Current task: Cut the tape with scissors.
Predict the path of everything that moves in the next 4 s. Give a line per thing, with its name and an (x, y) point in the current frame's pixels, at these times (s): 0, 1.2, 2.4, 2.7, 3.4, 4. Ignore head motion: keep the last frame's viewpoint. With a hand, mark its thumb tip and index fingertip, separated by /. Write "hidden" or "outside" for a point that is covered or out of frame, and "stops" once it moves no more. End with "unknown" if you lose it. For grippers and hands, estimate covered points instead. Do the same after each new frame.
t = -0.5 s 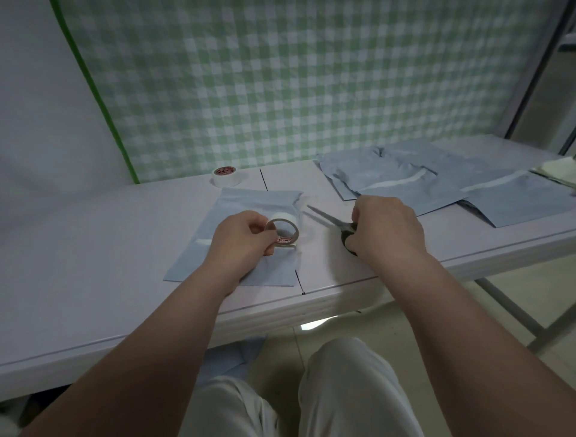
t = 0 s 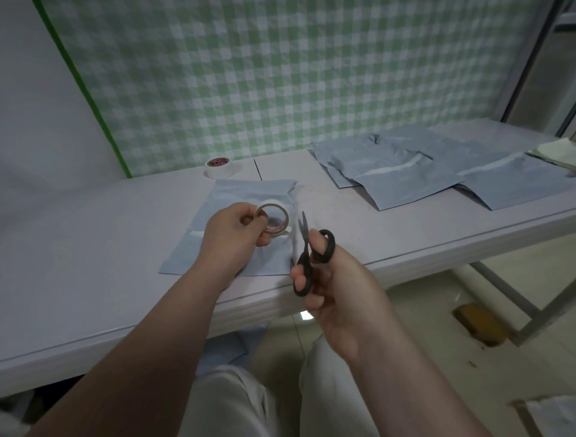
thin white tape roll: (272, 217) (268, 215) (256, 216) (191, 213) (147, 232) (147, 232)
black-handled scissors: (308, 252) (290, 262) (325, 220) (328, 222) (335, 230) (335, 230)
left hand: (261, 217)/(268, 219) (259, 215)/(267, 220) (246, 219)/(260, 210) (185, 218)/(180, 211) (194, 211)/(205, 193) (232, 243)/(225, 238)
right hand: (303, 235)/(302, 257) (286, 252)/(281, 269) (324, 224)/(329, 227) (342, 214)/(339, 219) (242, 236)/(234, 234) (255, 237)/(269, 246)

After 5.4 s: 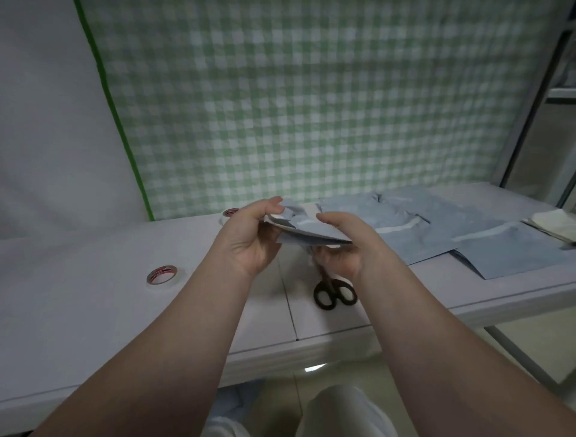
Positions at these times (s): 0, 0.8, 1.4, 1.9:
light blue fabric piece: (304, 227) (416, 243) (408, 264) (417, 245)
left hand: (287, 214)/(288, 202) (392, 247)/(403, 224) (384, 253)/(370, 245) (368, 264)/(354, 256)
right hand: (312, 221)/(308, 220) (428, 223)/(411, 215) (421, 231)/(419, 223) (384, 252)/(385, 247)

